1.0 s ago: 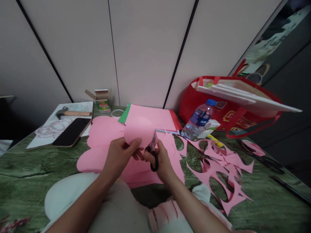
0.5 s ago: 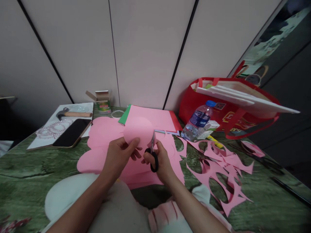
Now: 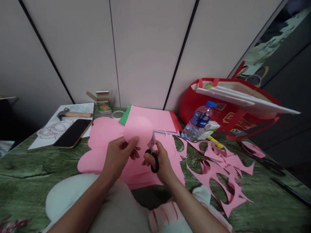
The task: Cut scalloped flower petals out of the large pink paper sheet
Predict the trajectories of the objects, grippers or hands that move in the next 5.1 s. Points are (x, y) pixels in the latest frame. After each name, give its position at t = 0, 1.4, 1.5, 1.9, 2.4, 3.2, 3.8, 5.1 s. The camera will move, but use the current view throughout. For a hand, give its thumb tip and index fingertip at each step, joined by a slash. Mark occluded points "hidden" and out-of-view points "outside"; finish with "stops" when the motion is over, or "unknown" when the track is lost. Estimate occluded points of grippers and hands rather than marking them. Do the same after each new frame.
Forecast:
left hand: (138, 137)/(139, 148) (139, 140)/(137, 152) (139, 139)/(137, 152) (138, 139)/(136, 151) (136, 138)/(133, 149) (136, 138)/(131, 151) stops

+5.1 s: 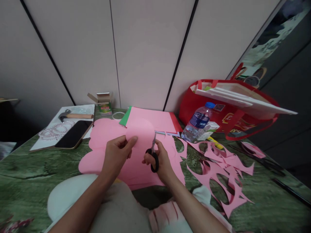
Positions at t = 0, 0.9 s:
left hand: (137, 139)/(131, 152) (134, 138)/(133, 146)

